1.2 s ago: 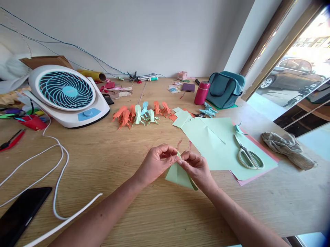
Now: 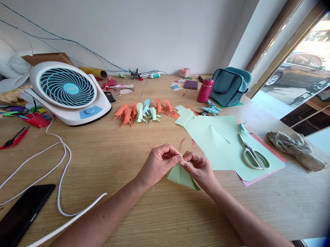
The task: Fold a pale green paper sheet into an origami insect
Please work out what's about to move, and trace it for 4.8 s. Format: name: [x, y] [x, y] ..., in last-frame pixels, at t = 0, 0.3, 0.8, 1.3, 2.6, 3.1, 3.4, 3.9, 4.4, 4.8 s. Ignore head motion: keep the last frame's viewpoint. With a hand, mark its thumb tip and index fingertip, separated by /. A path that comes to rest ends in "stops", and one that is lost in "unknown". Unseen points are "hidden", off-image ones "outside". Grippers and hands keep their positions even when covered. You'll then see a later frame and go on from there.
folded pale green origami paper: [183, 174] [182, 175] [182, 177] [182, 177] [179, 167] [172, 145] [179, 149] [184, 146] [182, 145] [176, 144]
left hand: [185, 157]/[179, 161] [184, 158]/[179, 161] [182, 155]/[178, 161] [179, 153]/[176, 160] [176, 149]/[173, 154] [162, 140]/[159, 145] [178, 168]/[183, 173] [176, 167]/[184, 171] [180, 153]/[175, 161] [177, 149]/[169, 158]
right hand: [180, 162]/[184, 167] [180, 163]/[184, 168] [179, 163]/[185, 168] [178, 164]/[184, 169] [182, 158]/[180, 160] [194, 148]/[190, 155] [184, 156]/[182, 168] [182, 158]/[182, 164] [178, 160]/[183, 168] [181, 156]/[185, 168]

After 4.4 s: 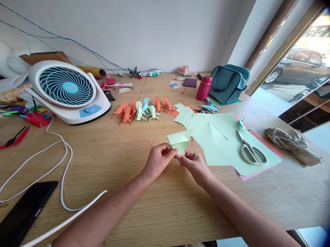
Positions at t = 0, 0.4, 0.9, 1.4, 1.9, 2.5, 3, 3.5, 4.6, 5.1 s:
left hand: [179, 150]/[173, 157] [176, 145]/[168, 155] [177, 148]/[169, 155] [177, 151]/[173, 156] [174, 146]/[169, 152] [171, 144]/[166, 152] [177, 147]/[174, 153] [175, 146]/[174, 151] [169, 144]/[168, 148] [174, 144]/[171, 149]

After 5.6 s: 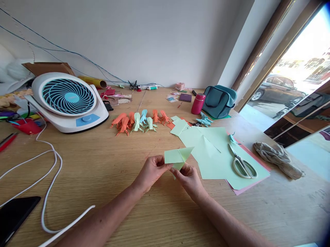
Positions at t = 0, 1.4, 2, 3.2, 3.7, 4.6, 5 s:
folded pale green origami paper: [177, 156] [183, 163] [184, 162] [182, 164] [179, 162] [164, 179] [164, 180]
left hand: [176, 162]/[169, 166] [170, 162]/[170, 166] [170, 162]/[171, 166] [171, 162]/[170, 166] [170, 160]/[165, 165] [153, 173]/[150, 179] [153, 175]/[150, 182]
right hand: [171, 169]/[175, 174] [174, 168]/[175, 175] [176, 168]/[179, 177] [176, 172]/[178, 179] [172, 170]/[175, 177] [183, 198]/[169, 194] [178, 206]/[165, 200]

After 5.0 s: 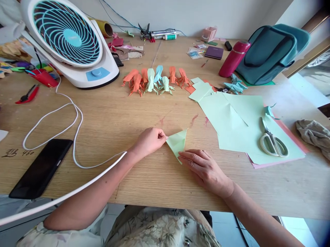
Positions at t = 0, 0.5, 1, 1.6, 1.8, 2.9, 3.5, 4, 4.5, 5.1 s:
left hand: [166, 137]/[164, 143] [166, 139]/[165, 143] [166, 138]/[165, 143] [165, 138]/[163, 141] [166, 138]/[165, 140] [166, 166]/[177, 154] [170, 167]/[176, 155] [171, 169]/[176, 155] [175, 153]/[179, 145] [175, 150]/[181, 143]
right hand: [190, 166]/[177, 159] [190, 165]/[177, 159] [191, 166]/[178, 161] [189, 168]/[177, 162] [189, 168]/[177, 162] [189, 169]/[178, 161] [187, 161]/[179, 152] stops

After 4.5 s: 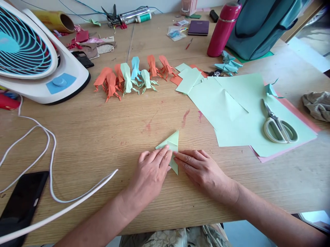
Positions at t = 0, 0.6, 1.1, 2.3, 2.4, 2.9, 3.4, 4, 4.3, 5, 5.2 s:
folded pale green origami paper: [172, 148] [173, 147] [172, 147] [172, 148] [173, 148] [173, 148] [173, 148] [173, 147] [173, 147] [173, 144] [173, 139]
left hand: [168, 164]/[172, 152] [169, 159]/[174, 149] [169, 162]/[173, 150] [169, 161]/[172, 148] [169, 161]/[172, 149] [175, 160]/[173, 149] [173, 157]/[171, 146] [173, 156]/[171, 143] [173, 159]/[173, 143] [173, 162]/[174, 145] [174, 164]/[173, 145]
right hand: [184, 169]/[174, 159] [185, 170]/[173, 160] [183, 166]/[174, 151] [183, 165]/[174, 152] [183, 165]/[174, 152] [183, 167]/[174, 153] [183, 166]/[175, 153] [183, 166]/[175, 154] [184, 165]/[173, 153] [178, 165]/[170, 147] [173, 163]/[167, 145]

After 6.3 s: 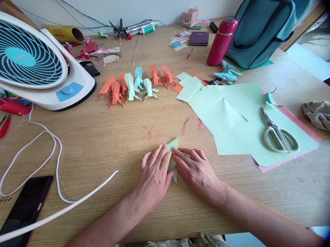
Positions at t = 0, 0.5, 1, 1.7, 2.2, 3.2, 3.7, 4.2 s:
left hand: [172, 169]/[172, 153] [174, 166]/[174, 150] [171, 162]/[175, 150] [170, 162]/[174, 152] [170, 162]/[176, 150] [170, 157]/[175, 146] stops

